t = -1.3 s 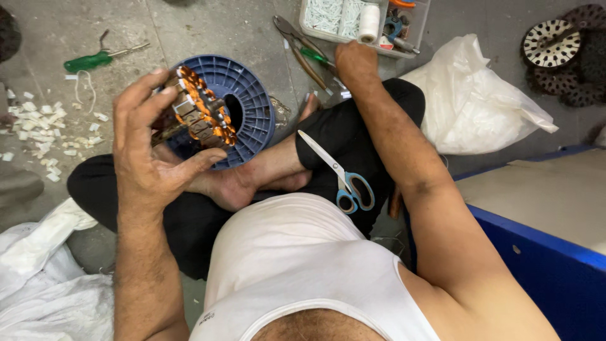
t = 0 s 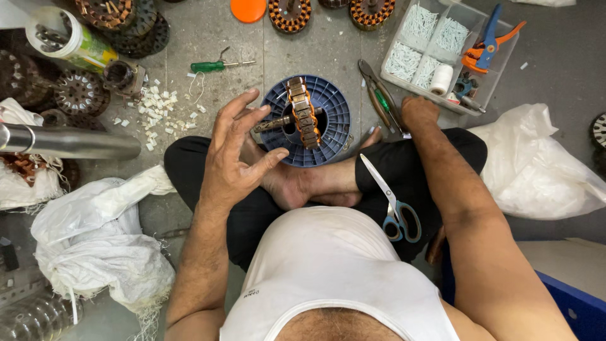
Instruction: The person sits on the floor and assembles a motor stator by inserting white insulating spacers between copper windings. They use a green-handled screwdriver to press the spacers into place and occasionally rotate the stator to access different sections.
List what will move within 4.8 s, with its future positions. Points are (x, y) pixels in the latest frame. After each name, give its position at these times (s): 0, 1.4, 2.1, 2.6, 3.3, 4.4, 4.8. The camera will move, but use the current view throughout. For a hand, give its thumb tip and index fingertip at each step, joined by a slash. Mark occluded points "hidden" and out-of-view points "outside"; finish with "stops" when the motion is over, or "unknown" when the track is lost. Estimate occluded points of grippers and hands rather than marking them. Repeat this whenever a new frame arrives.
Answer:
copper-wound motor stator: (303, 113) (303, 113) (303, 113) (315, 127) stops
white insulating spacer: hidden (340, 183) (338, 187) (329, 137) (321, 135) (320, 136) (324, 132)
left hand: (290, 159)/(267, 110) (335, 198)/(330, 185) (331, 195)/(325, 190) (307, 143)/(302, 106) (306, 147)/(306, 110) (309, 147)/(308, 110) (316, 160)/(309, 109)
right hand: (410, 105)/(410, 105) (341, 191)/(345, 172) (341, 193)/(340, 179) (335, 148)/(334, 134) (328, 145)/(329, 134) (328, 143)/(327, 131) (333, 141)/(330, 113)

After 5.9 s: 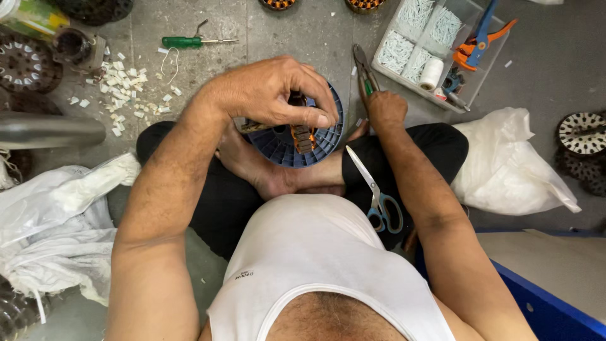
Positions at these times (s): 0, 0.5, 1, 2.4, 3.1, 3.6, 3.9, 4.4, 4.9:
green-handled screwdriver: (369, 90) (371, 95) (340, 189) (259, 194) (265, 187) (265, 186) (257, 185) (231, 200) (203, 224)
left hand: (326, 127)/(331, 120) (323, 123)/(326, 114) (327, 121)/(329, 116) (316, 120)/(321, 112) stops
right hand: (375, 101)/(377, 103) (367, 101)/(389, 98) (378, 126)/(398, 104) (319, 129)/(328, 114) (320, 128)/(326, 117) (320, 128)/(327, 118) (319, 127)/(327, 118) (316, 130)/(328, 128) (313, 127)/(332, 134)

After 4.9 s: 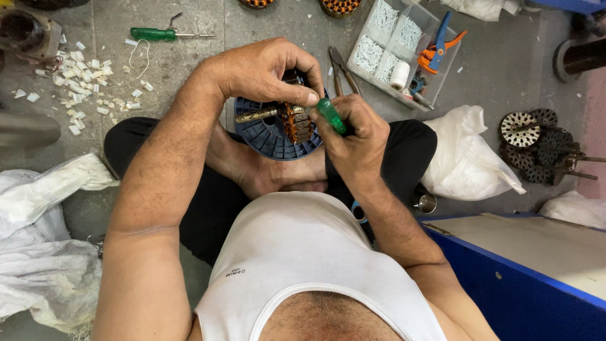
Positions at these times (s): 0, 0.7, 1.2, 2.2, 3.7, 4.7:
copper-wound motor stator: (296, 118) (297, 112) (292, 120) (310, 117) (304, 116) (301, 117)
green-handled screwdriver: (333, 118) (339, 101) (333, 141) (400, 117) (349, 85) (339, 74)
left hand: (314, 105)/(315, 98) (315, 95)/(314, 87) (316, 139)/(307, 131) (318, 123)/(311, 118) (311, 120)/(307, 113) (308, 119)/(305, 112)
right hand: (313, 113)/(331, 119) (315, 107)/(327, 100) (324, 136)/(322, 135) (396, 112)/(373, 120) (323, 109)/(339, 82) (314, 110)/(324, 79)

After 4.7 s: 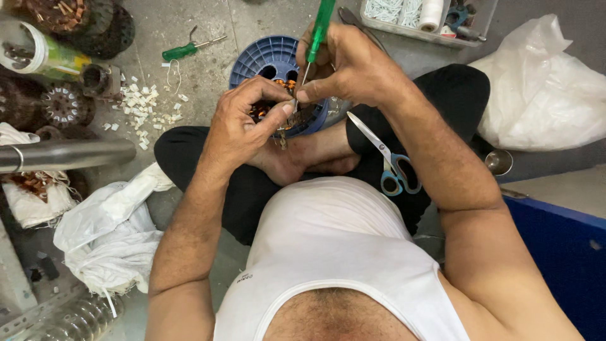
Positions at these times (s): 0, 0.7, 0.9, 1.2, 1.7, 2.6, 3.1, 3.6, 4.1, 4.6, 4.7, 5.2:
copper-wound motor stator: (283, 106) (284, 105) (284, 106) (283, 104) (274, 105) (261, 98) (260, 98) (259, 95) stops
green-handled screwdriver: (315, 47) (309, 47) (317, 46) (315, 45) (317, 46) (389, 39) (379, 50) (330, 51) (318, 41) (319, 51) (321, 51) (325, 59)
left hand: (292, 107)/(287, 100) (291, 106)/(286, 99) (290, 107)/(286, 100) (290, 106)/(286, 99) (294, 132)/(269, 89) (294, 132)/(246, 75) (293, 137)/(245, 67) (285, 139)/(242, 97) (283, 138)/(241, 96) (284, 132)/(243, 93) stops
right hand: (299, 94)/(301, 59) (298, 98)/(302, 60) (299, 93)/(302, 56) (300, 93)/(304, 53) (297, 96)/(300, 61) (358, 59)/(372, 40) (364, 67)/(367, 61) (291, 75)/(308, 47) (287, 72)/(302, 35) (285, 75)/(306, 45) (285, 75)/(309, 45) (291, 74)/(311, 54)

